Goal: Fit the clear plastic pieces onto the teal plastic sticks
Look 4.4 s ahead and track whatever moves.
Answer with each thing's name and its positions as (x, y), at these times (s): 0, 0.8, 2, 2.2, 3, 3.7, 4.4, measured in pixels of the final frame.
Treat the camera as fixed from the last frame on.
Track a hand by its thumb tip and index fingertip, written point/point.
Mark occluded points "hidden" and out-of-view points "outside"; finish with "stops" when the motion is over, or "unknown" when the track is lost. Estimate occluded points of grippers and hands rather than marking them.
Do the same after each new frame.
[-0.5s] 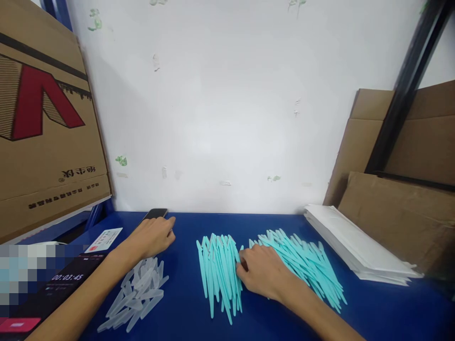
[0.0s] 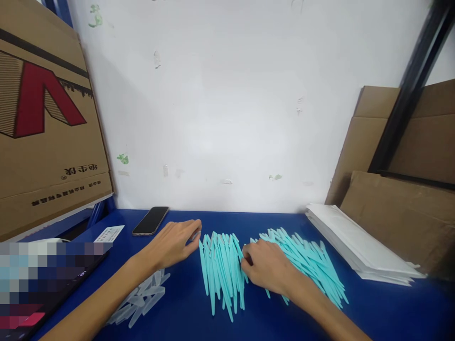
teal plastic stick: (244, 260) (235, 231) (230, 231) (232, 230) (233, 235) (228, 249) (269, 245)
clear plastic cap: (198, 230) (202, 229) (206, 230) (208, 229) (214, 238) (210, 242) hidden
left hand: (198, 234)/(197, 238) (205, 232)/(204, 233) (204, 221)/(197, 231) (207, 222)/(201, 233) (216, 238)/(220, 251) (218, 238)/(223, 241) (168, 242)/(158, 244)
right hand: (249, 257)/(255, 272) (243, 232)/(241, 238) (241, 229)/(237, 233) (243, 226)/(239, 227) (239, 228)/(235, 234) (232, 246)/(233, 253) (268, 244)/(272, 254)

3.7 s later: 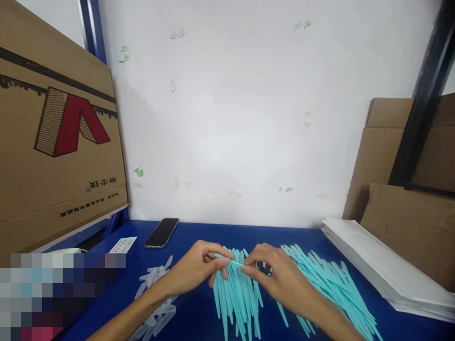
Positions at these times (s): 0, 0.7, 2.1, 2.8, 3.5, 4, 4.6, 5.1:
teal plastic stick: (240, 266) (282, 263) hidden hidden hidden hidden hidden hidden
teal plastic stick: hidden (256, 283) (262, 266) (251, 253) (246, 263) (247, 270) (248, 267) (273, 253)
clear plastic cap: hidden hidden hidden (216, 245) (223, 255) (227, 266) (228, 264) (258, 247)
left hand: (230, 254)/(235, 258) (178, 256)/(169, 257) (215, 250)/(218, 246) (221, 243)/(216, 242) (227, 252)/(219, 255) (233, 263)/(231, 275) (235, 262)/(233, 272) (197, 235)/(189, 250)
right hand: (245, 264)/(245, 272) (282, 262)/(287, 273) (259, 261)/(261, 273) (251, 253)/(250, 254) (245, 263)/(242, 263) (243, 268)/(241, 272) (243, 266)/(243, 271) (270, 249)/(271, 253)

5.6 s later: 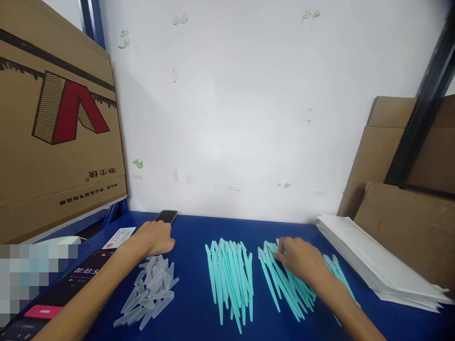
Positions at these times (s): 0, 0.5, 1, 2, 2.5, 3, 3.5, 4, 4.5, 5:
teal plastic stick: hidden (249, 270) (249, 267) (240, 243) (241, 233) (240, 235) (240, 240) stops
clear plastic cap: hidden hidden hidden hidden (208, 233) (212, 233) (217, 233) (222, 241) (223, 241) (230, 232)
left hand: (170, 241)/(165, 244) (173, 260)/(159, 268) (193, 241)/(183, 254) (195, 246)/(196, 250) (211, 232)/(209, 233) (215, 230)/(213, 232) (217, 231)/(218, 233) (223, 238)/(223, 254) (223, 237)/(223, 251) (218, 235)/(218, 233)
right hand: (280, 251)/(283, 255) (266, 249)/(268, 253) (251, 266)/(256, 277) (248, 242)/(247, 251) (256, 234)/(247, 230) (255, 238)/(245, 234) (250, 244)/(240, 238) (251, 240)/(243, 235) (248, 243)/(241, 240) (248, 245)/(251, 251)

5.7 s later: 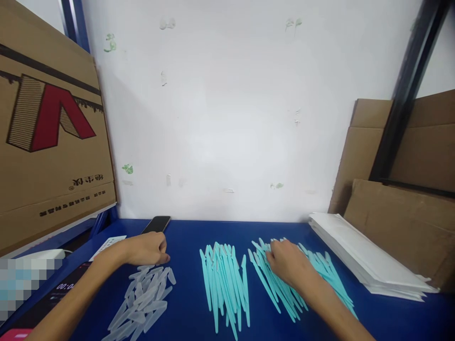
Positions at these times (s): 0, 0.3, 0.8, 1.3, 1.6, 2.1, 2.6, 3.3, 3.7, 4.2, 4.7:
teal plastic stick: (245, 278) (245, 278) (244, 273) (245, 274) (245, 269) (248, 266) (244, 249) (237, 256) stops
clear plastic cap: hidden hidden hidden hidden (177, 248) (198, 241) (202, 245) (212, 248) (214, 245) (213, 246) (217, 253)
left hand: (169, 262)/(154, 260) (165, 272)/(158, 270) (159, 277)/(156, 279) (157, 274)/(159, 278) (178, 252)/(172, 256) (197, 245)/(193, 248) (203, 248)/(204, 249) (209, 249)/(207, 251) (209, 249)/(208, 247) (209, 248)/(208, 246) (211, 254)/(218, 248)
right hand: (272, 251)/(275, 259) (265, 243)/(272, 254) (247, 265)/(255, 278) (247, 270)/(253, 280) (250, 271)/(256, 282) (251, 268)/(254, 276) (246, 250)/(246, 255) (241, 250)/(240, 261) (241, 252)/(239, 262) (241, 251)/(240, 262) (236, 257)/(232, 263)

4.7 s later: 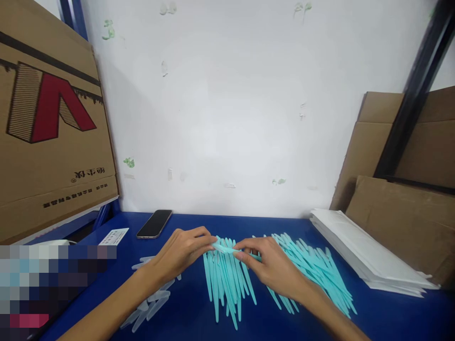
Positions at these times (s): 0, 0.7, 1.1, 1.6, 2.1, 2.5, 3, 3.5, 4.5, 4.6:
teal plastic stick: (237, 252) (240, 256) (243, 251) (272, 251) hidden hidden hidden hidden hidden hidden
clear plastic cap: (218, 246) (222, 254) (230, 239) hidden hidden hidden hidden hidden hidden hidden
teal plastic stick: (249, 282) (249, 282) (249, 282) (249, 282) (246, 272) (247, 263) (248, 239) (234, 244) stops
clear plastic cap: (178, 276) (178, 276) (178, 276) (177, 271) (189, 266) (199, 248) (207, 235) (205, 229) (212, 235) (212, 235)
left hand: (212, 247)/(219, 241) (217, 256)/(224, 251) (208, 243)/(207, 241) (177, 274)/(182, 263) (191, 271)/(188, 268) (204, 248)/(199, 253) (207, 232)/(212, 230) (209, 231)/(213, 228) (213, 230)/(212, 234) (213, 230)/(212, 234)
right hand: (237, 251)/(232, 257) (236, 252)/(233, 265) (244, 250)/(253, 261) (271, 247)/(281, 259) (246, 264)/(255, 275) (251, 269)/(257, 278) (252, 244)/(256, 251) (243, 251)/(237, 248) (241, 252)/(235, 244) (241, 251)/(235, 244)

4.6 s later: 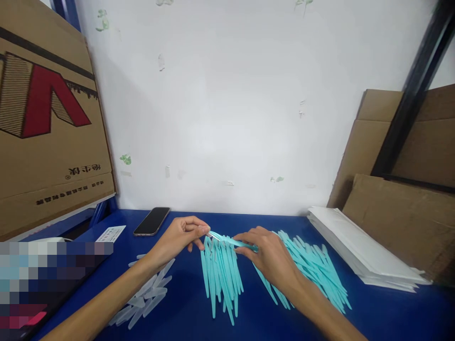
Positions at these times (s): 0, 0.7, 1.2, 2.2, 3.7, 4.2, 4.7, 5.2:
teal plastic stick: (232, 242) (235, 244) (236, 245) (236, 253) hidden hidden hidden hidden
clear plastic cap: (209, 232) (216, 242) (218, 243) (217, 249) hidden hidden hidden hidden
teal plastic stick: hidden hidden hidden hidden hidden (238, 264) (237, 253) (227, 239)
clear plastic cap: hidden hidden hidden hidden (177, 262) (187, 247) (197, 234) (198, 225)
left hand: (210, 228)/(209, 231) (216, 241)/(211, 252) (218, 239)/(213, 251) (224, 247)/(218, 254) (182, 263)/(172, 266) (189, 246)/(184, 251) (202, 228)/(199, 232) (202, 217)/(196, 226)
right hand: (238, 249)/(233, 241) (235, 245)/(226, 238) (236, 247)/(228, 238) (234, 255)/(230, 252) (243, 248)/(249, 266) (239, 260)/(244, 274) (240, 250)/(243, 260) (237, 244)/(230, 241)

